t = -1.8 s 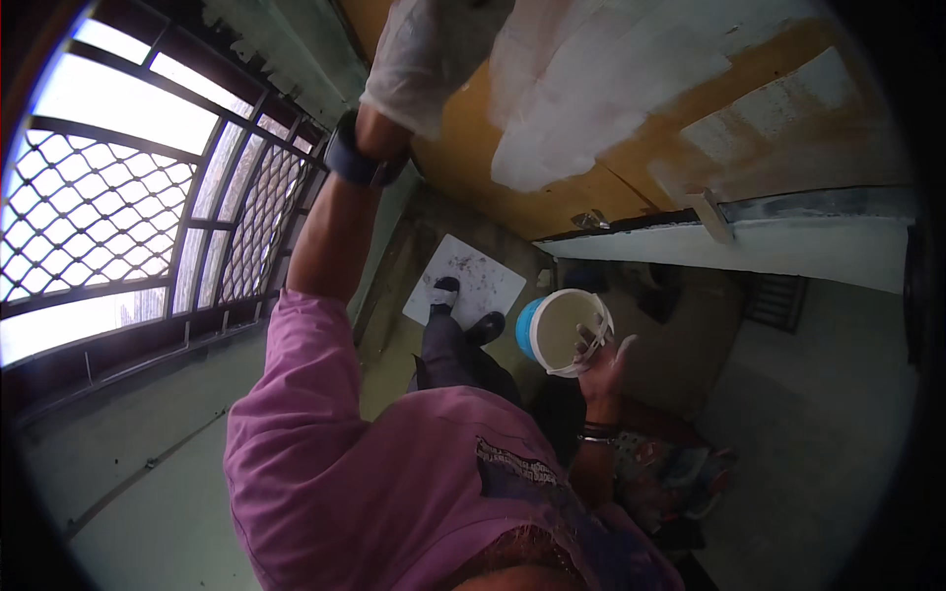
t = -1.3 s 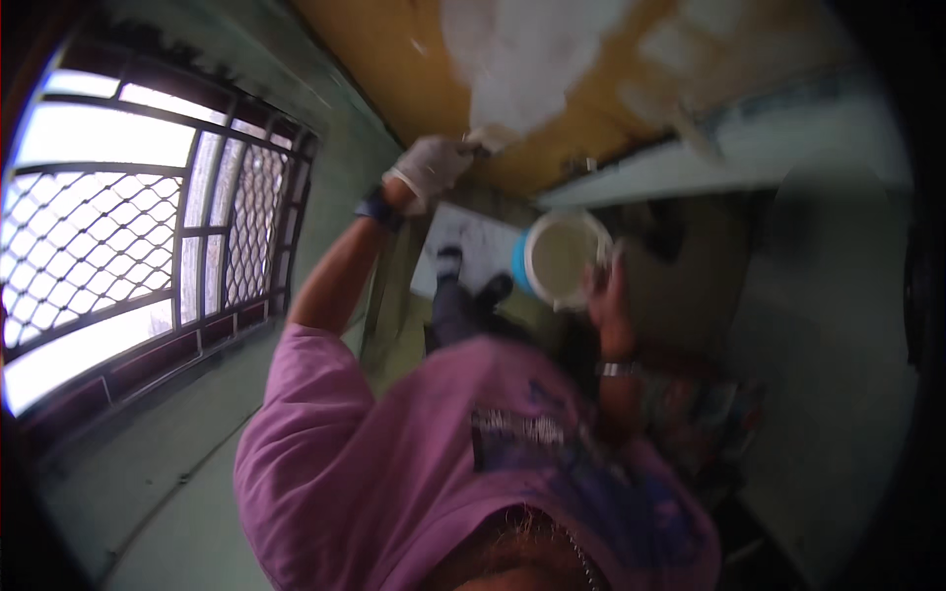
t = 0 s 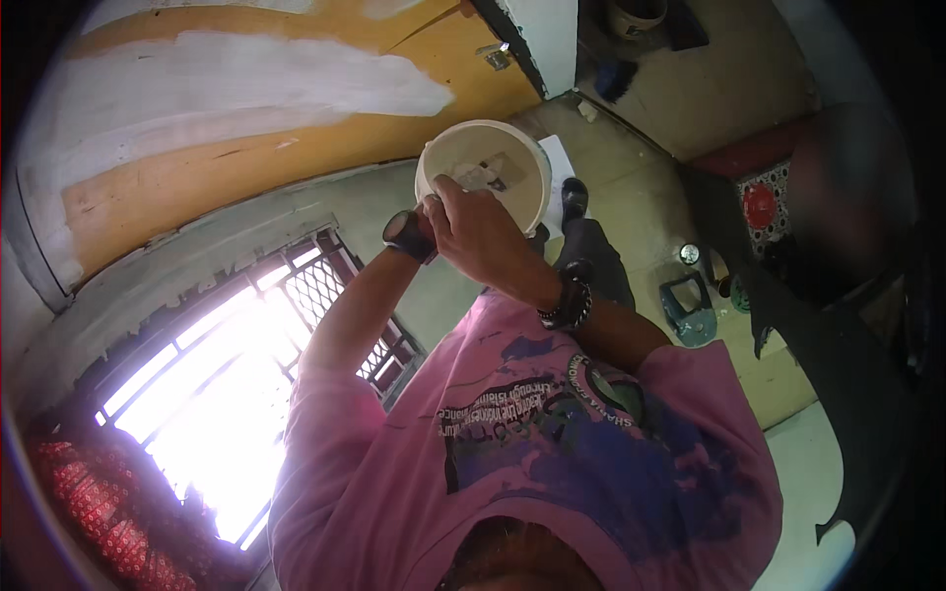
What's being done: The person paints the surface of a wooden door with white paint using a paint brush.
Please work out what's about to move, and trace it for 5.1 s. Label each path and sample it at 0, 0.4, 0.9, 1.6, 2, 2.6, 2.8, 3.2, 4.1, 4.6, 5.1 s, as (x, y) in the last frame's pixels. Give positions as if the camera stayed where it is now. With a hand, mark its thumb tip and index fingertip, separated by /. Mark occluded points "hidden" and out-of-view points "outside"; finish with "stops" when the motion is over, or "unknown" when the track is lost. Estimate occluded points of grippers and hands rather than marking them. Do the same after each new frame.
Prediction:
paint brush: (488, 176) (405, 186) (257, 220) (124, 221) (131, 237) (236, 174) (107, 219) (317, 161) (153, 185) (288, 148) (281, 160)
blue and white paint bucket: (483, 174) (489, 164) (497, 127) (480, 145) (478, 136) (486, 151) (486, 159) (482, 151) (452, 169) (498, 180) (488, 160)
left hand: (468, 203)/(476, 188) (463, 199)/(467, 175) (278, 249)/(255, 224) (136, 228)/(125, 217) (132, 234)/(119, 227) (235, 188)/(233, 173) (130, 217)/(122, 201) (310, 165)/(311, 161) (178, 199)/(179, 190) (293, 145)/(296, 154) (293, 172)/(284, 162)
right hand: (428, 206)/(441, 202) (440, 179)/(452, 176) (469, 96)/(478, 102) (468, 77)/(477, 90) (470, 77)/(482, 91) (474, 85)/(487, 103) (475, 85)/(487, 103) (493, 95)/(504, 112) (451, 108)/(467, 124) (497, 118)/(509, 136) (502, 112)/(511, 129)

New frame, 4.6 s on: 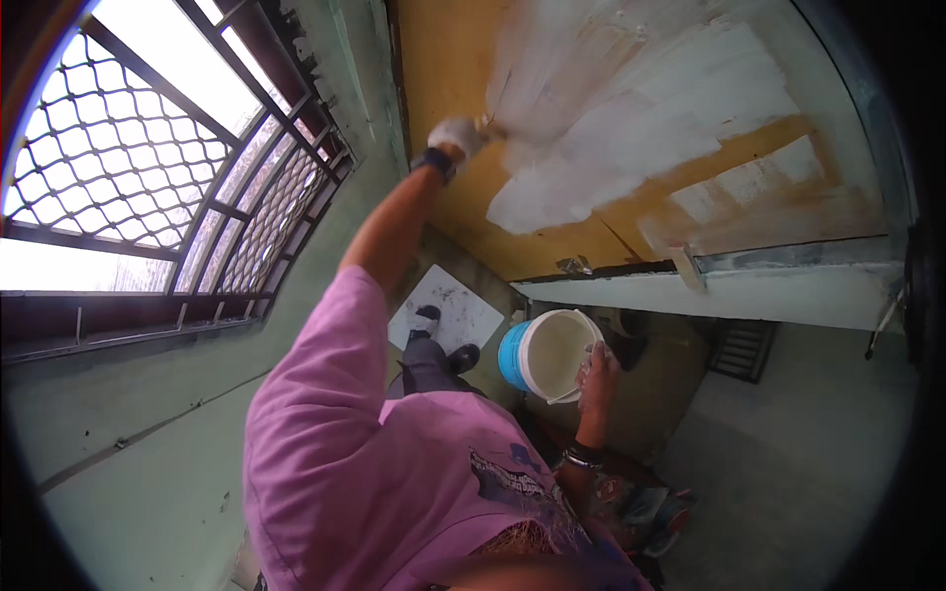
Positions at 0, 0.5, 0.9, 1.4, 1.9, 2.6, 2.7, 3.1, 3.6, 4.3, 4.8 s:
paint brush: (486, 129) (490, 135) (502, 91) (507, 128) (532, 195) (575, 340) (574, 350) hidden hidden (531, 326) outside
blue and white paint bucket: (553, 356) (562, 342) (548, 349) (557, 335) (555, 359) (589, 365) (587, 363) (577, 365) (584, 373) (574, 334) (559, 318)
left hand: (495, 136)/(477, 134) (479, 151)/(486, 138) (483, 97)/(479, 99) (490, 151)/(498, 139) (623, 10)/outside (563, 338)/(566, 328) (565, 349)/(565, 343) (548, 344)/(563, 329) (558, 346)/(573, 330) (521, 340)/(530, 323) outside
right hand: (602, 342)/(590, 351) (606, 343)/(594, 350) (595, 339)/(584, 348) (598, 341)/(585, 349) (600, 344)/(586, 352) (616, 352)/(603, 350) (612, 352)/(600, 349) (613, 345)/(594, 342) (616, 346)/(600, 343) (616, 312)/(607, 310) (616, 285)/(597, 291)

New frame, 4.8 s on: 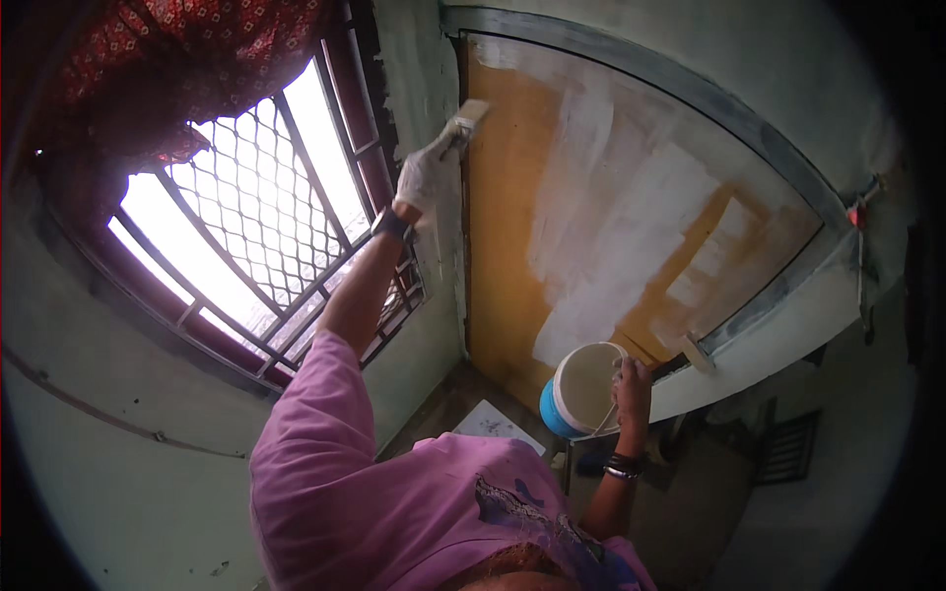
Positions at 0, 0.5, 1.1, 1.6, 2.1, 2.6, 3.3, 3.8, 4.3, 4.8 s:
paint brush: (463, 126) (450, 54) (437, 57) (448, 95) (457, 129) (464, 159) (480, 209) (495, 262) hidden hidden
blue and white paint bucket: (587, 390) (567, 371) (546, 349) (547, 361) (543, 362) (539, 363) (542, 367) (535, 360) stops
left hand: (453, 154)/(457, 133) (444, 80)/(445, 69) (446, 79)/(455, 65) (459, 179)/(461, 174) (460, 214)/(460, 215) (466, 162)/(469, 156) (460, 119)/(460, 107) (476, 262)/(488, 261) (522, 353)/(524, 348) (519, 364)/(534, 348)
right hand: (628, 357)/(615, 366) (615, 339)/(604, 348) (593, 318)/(585, 328) (591, 330)/(584, 342) unknown

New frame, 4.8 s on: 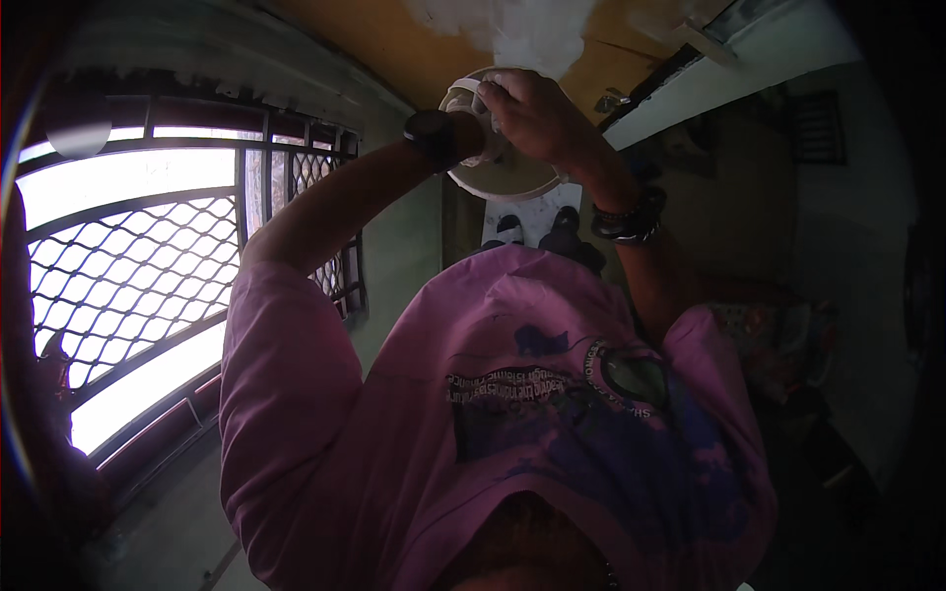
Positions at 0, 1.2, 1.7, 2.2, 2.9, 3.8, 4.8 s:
paint brush: hidden hidden outside hidden hidden outside (170, 6)
blue and white paint bucket: (506, 143) (485, 116) (479, 121) (473, 124) (490, 128) (491, 137) (495, 140)
left hand: (494, 144)/(500, 114) (147, 18)/(136, 8) (159, 1)/outside unknown
right hand: (482, 86)/(485, 98) (504, 49)/(510, 67) unknown

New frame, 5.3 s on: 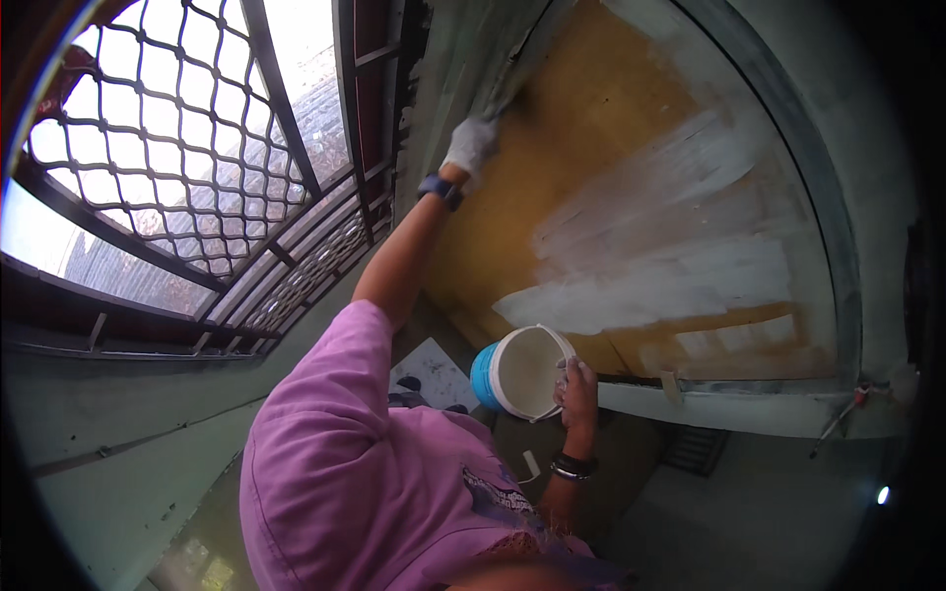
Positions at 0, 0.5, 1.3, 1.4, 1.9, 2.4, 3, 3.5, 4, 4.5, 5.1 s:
paint brush: (503, 106) hidden hidden hidden (509, 367) (513, 374) (519, 386) (529, 335) (584, 45) (580, 3) (559, 33)
blue and white paint bucket: (525, 372) (523, 371) (521, 372) (522, 370) (536, 372) (543, 386) (552, 384) (568, 389) (547, 379) (536, 384) (534, 383)
left hand: (498, 128)/(498, 123) (516, 66)/(522, 63) (496, 161)/(508, 151) (506, 187)/(519, 172) (503, 358)/(507, 355) (496, 364)/(510, 347) (518, 392)/(522, 389) (497, 356)/(512, 331) (566, 64)/(569, 39) (562, 30)/(564, 18) (516, 49)/(528, 44)
right hand: (573, 359)/(563, 368) (572, 359)/(562, 368) (565, 364)/(555, 374) (566, 361)/(556, 372) (563, 347)/(551, 354) (564, 355)/(551, 349) (549, 372)/(560, 357) (588, 377)/(592, 368) (599, 364)/(583, 369) (589, 366)/(574, 371) (586, 366)/(574, 372)

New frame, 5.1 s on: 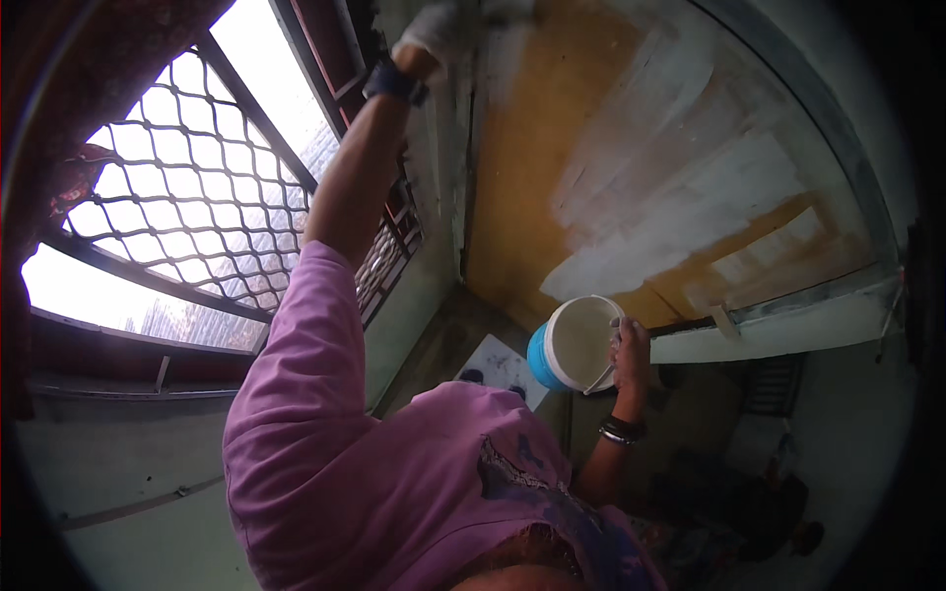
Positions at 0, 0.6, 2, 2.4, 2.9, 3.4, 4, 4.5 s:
paint brush: (503, 15) (500, 60) (601, 318) (623, 347) (640, 346) (650, 345) (661, 345) (671, 346)
blue and white paint bucket: (579, 344) (581, 348) (616, 336) (631, 360) (644, 361) (650, 375) (657, 372) (670, 371)
left hand: (471, 41)/(481, 33) (478, 80)/(476, 81) (587, 322)/(600, 314) (587, 366)/(610, 351) (636, 339)/(634, 334) (644, 365)/(648, 357) (659, 350)/(659, 349) (669, 337)/(669, 336)
right hand: (627, 316)/(616, 326) (627, 328)/(618, 337) (652, 317)/(637, 325) (654, 329)/(647, 329) (653, 345)/(651, 342) (672, 342)/(667, 345) (689, 337)/(673, 345) (698, 337)/(681, 346)

